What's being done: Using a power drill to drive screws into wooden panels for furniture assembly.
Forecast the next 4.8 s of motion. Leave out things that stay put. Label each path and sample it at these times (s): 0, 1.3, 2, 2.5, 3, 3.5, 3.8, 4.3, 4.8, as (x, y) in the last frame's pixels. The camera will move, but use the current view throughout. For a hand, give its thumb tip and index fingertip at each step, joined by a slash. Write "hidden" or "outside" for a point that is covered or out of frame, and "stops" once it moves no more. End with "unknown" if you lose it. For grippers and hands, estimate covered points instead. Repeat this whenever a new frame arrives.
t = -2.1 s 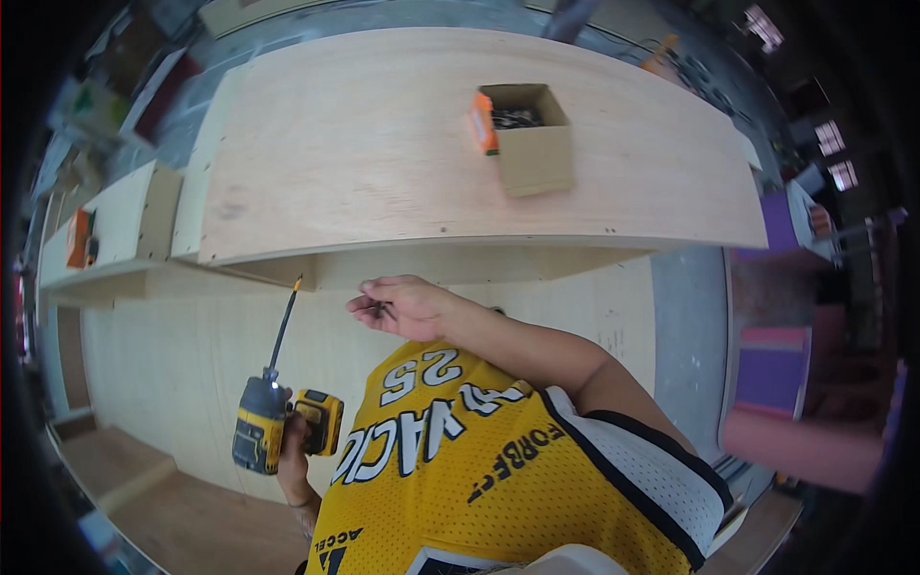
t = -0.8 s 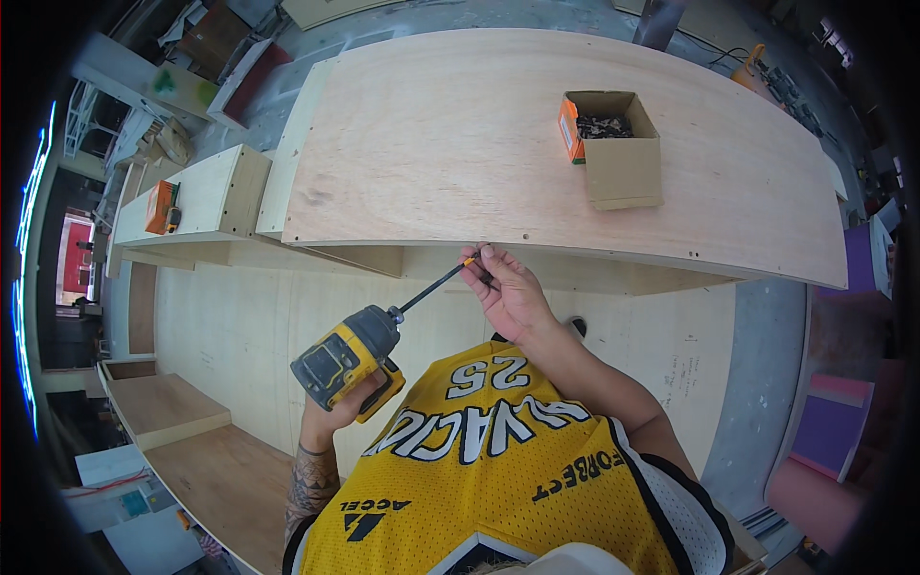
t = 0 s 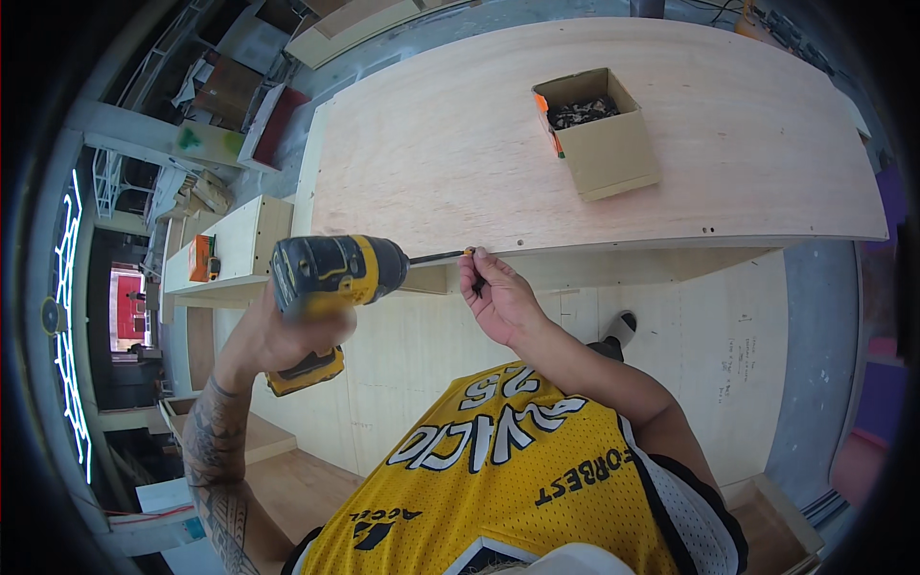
yellow and black cordless drill: (331, 280) (366, 227) (320, 244) (698, 258) (811, 216) (838, 163) (849, 161) (857, 160) (850, 169)
handful of black screws: (479, 283) (493, 335) (593, 325) (789, 279) (815, 255) (806, 246) (809, 246) hidden hidden
black screw: hidden hidden hidden (790, 259) (821, 232) (811, 224) (815, 224) (865, 233) (860, 232)
left hand: (346, 327)/(342, 300) (367, 272)/(369, 255) (345, 295)/(366, 253) (697, 304)/(710, 287) (815, 257)/(809, 236) (845, 200)/(832, 176) (856, 192)/(841, 172) (863, 191)/(851, 177) (856, 194)/(842, 181)
right hand: (482, 247)/(473, 249) (488, 321)/(470, 314) (595, 306)/(594, 297) (800, 260)/(797, 253) (822, 234)/(819, 229) (814, 224)/(809, 220) (817, 222)/(810, 219) (835, 239)/(818, 242) (839, 218)/(830, 234)

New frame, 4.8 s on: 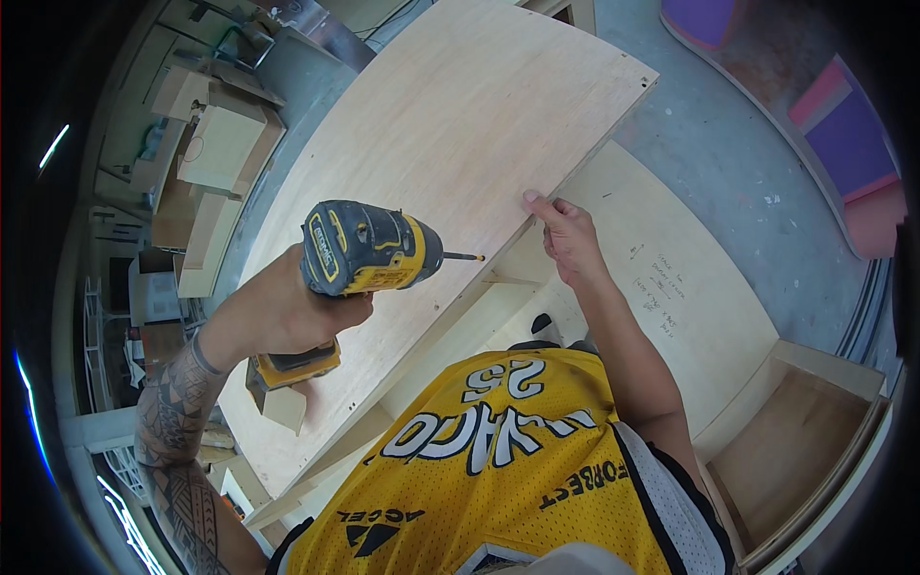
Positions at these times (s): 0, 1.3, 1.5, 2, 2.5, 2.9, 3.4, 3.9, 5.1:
yellow and black cordless drill: (364, 256) (573, 99) (537, 68) (514, 44) (545, 42) (505, 62) (494, 102) (475, 92) outside
handful of black screws: hidden (679, 80) (643, 46) (573, 6) (543, 3) hidden hidden hidden hidden
black screw: hidden hidden hidden (550, 10) (508, 4) outside (410, 11) (407, 11) outside
left hand: (366, 306)/(372, 281) (629, 144)/(606, 107) (600, 108)/(577, 75) (564, 60)/(540, 41) (586, 43)/(549, 34) (540, 57)/(506, 47) (523, 90)/(484, 83) (507, 82)/(469, 77) outside/(442, 5)
right hand: (528, 187)/(540, 210) (673, 64)/(665, 64) (631, 27)/(625, 28) outside outside (495, 13)/(497, 20) (497, 36)/(488, 33) (501, 41)/(490, 41) (509, 47)/(496, 44)

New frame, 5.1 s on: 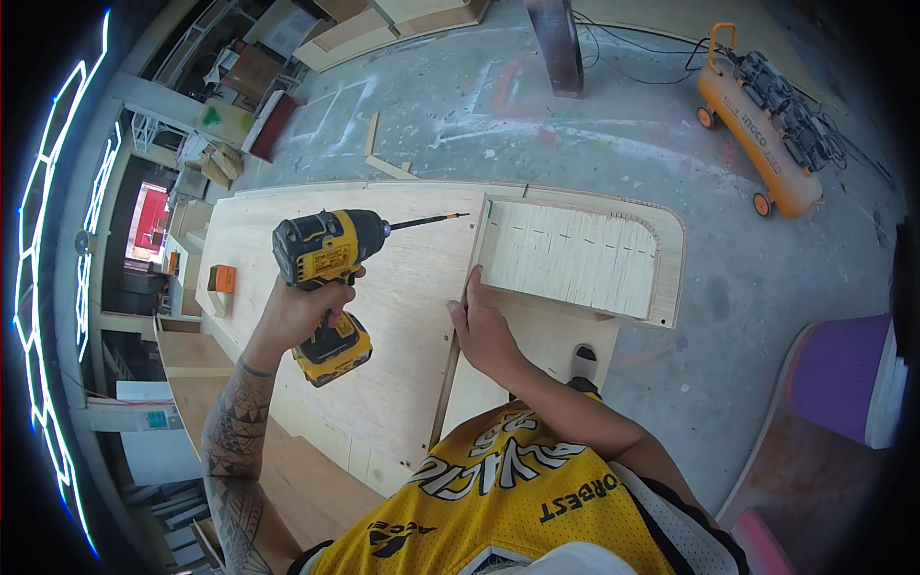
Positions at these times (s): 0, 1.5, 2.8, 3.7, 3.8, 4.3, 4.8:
yellow and black cordless drill: (328, 254) (342, 216) (376, 184) (304, 466) (311, 477) (353, 496) (355, 517)
handful of black screws: hidden hidden hidden (496, 416) (480, 422) (462, 433) (450, 452)
black screw: hidden hidden hidden hidden hidden (481, 386) (456, 408)
left hand: (343, 289)/(352, 268) (350, 261)/(354, 248) (387, 232)/(376, 235) (331, 486)/(328, 457) (338, 496)/(334, 469) (376, 513)/(368, 496) (373, 525)/(364, 518)
right hand: (451, 303)/(484, 268) (449, 312)/(481, 269) (452, 310)/(479, 267) (486, 392)/(476, 382) (464, 396)/(457, 389) (456, 409)/(449, 412) (441, 423)/(432, 426)

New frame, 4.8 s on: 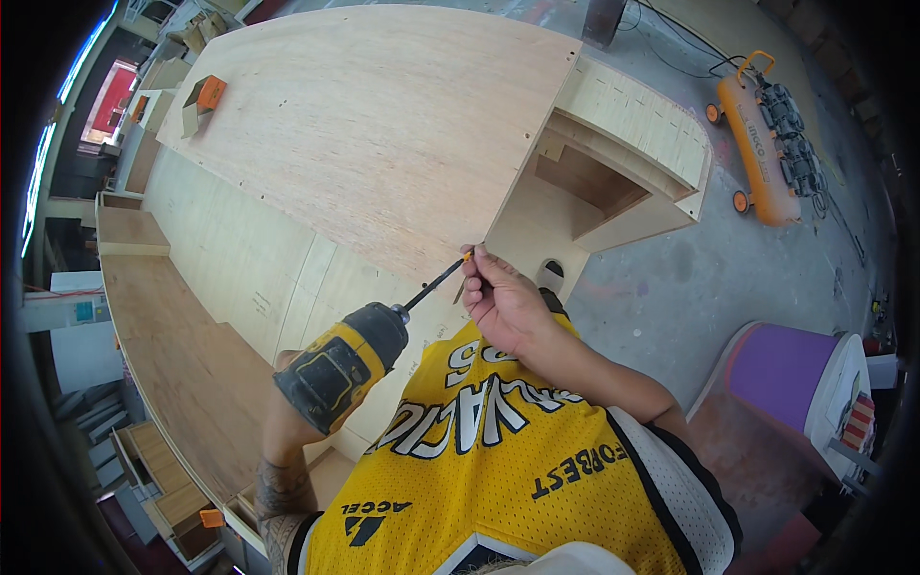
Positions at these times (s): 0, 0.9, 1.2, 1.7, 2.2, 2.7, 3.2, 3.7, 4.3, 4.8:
yellow and black cordless drill: (342, 368) (309, 287) (328, 292) (354, 286) (347, 281) (298, 281) (360, 253) (367, 239) (377, 195) (404, 130)
handful of black screws: (483, 285) hidden hidden hidden hidden (552, 247) (531, 199) (530, 192) (502, 198) hidden
black screw: hidden hidden hidden hidden hidden hidden (523, 169) (520, 162) (505, 155) (545, 132)
left hand: (366, 383)/(357, 369) (323, 341)/(313, 294) (331, 343)/(329, 286) (357, 334)/(357, 280) (368, 341)/(355, 304) (334, 323)/(342, 279) (393, 291)/(385, 264) (398, 277)/(387, 247) (399, 242)/(384, 206) (423, 174)/(406, 149)
right hand: (481, 245)/(468, 247) (507, 224)/(495, 247) (490, 190)/(493, 210) (489, 195)/(490, 215) (494, 199)/(492, 217) (556, 221)/(546, 218) (536, 164)/(529, 162) (531, 155)/(524, 154) (506, 156)/(494, 155) (503, 173)/(496, 191)

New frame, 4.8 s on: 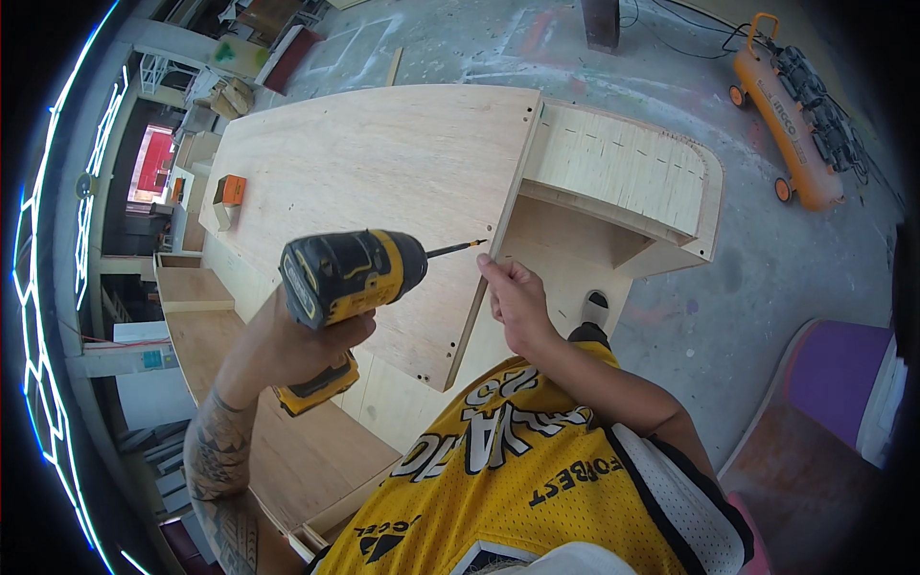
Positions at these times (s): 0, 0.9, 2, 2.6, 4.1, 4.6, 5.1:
yellow and black cordless drill: (349, 282) (371, 263) (294, 440) (284, 422) (208, 307) (185, 263) (188, 252)
black screw: hidden hidden hidden (279, 310) (190, 244) (189, 199) (198, 193)
left hand: (367, 322)/(358, 293) (377, 305)/(367, 262) (314, 446)/(306, 435) (295, 419)/(289, 417) (214, 301)/(210, 293) (189, 256)/(190, 248) (193, 247)/(193, 239)
right hand: (483, 259)/(483, 274) (462, 293)/(480, 309) (528, 259)/(531, 233) (277, 304)/(281, 300) (190, 244)/(190, 246) (184, 207)/(185, 212) (239, 122)/(243, 107)

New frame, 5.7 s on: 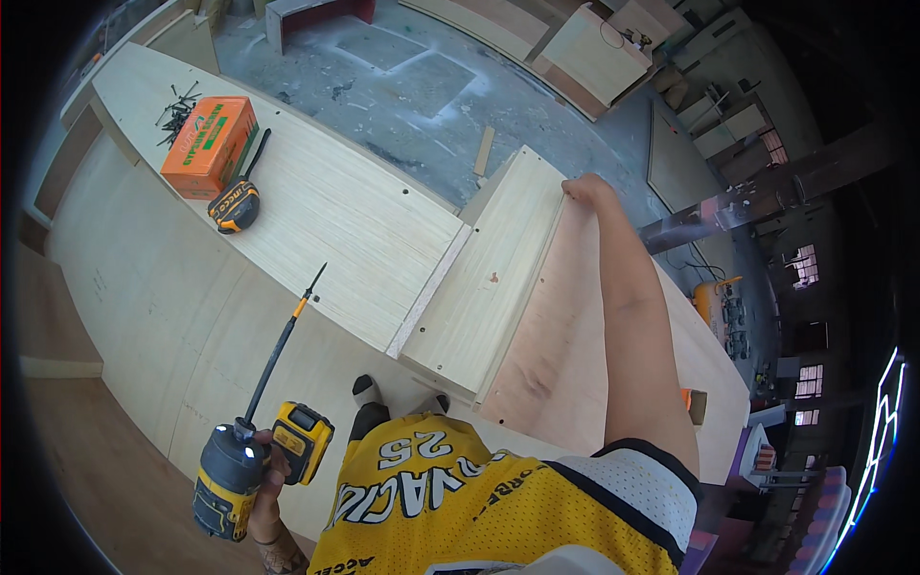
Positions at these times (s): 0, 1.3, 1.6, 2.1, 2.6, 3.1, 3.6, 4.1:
yellow and black cordless drill: (236, 474) (483, 216) (538, 210) (610, 170) (628, 155) (629, 142) (626, 144) (618, 141)
black screw: (319, 275) (644, 197) (623, 221) (590, 198) (580, 195) (602, 201) stops
left hand: (277, 466)/(258, 425) (508, 276)/(511, 238) (552, 248)/(549, 231) (612, 198)/(594, 197) (619, 179)/(602, 173) (615, 161)/(606, 157) (611, 160)/(604, 158) (608, 163)/(598, 160)
right hand: (566, 188)/(574, 194) (588, 208)/(615, 196) (580, 204)/(597, 185) (568, 190)/(571, 181) (569, 194)/(563, 176) (574, 203)/(586, 177) (574, 203)/(585, 176) (617, 214)/(615, 198)

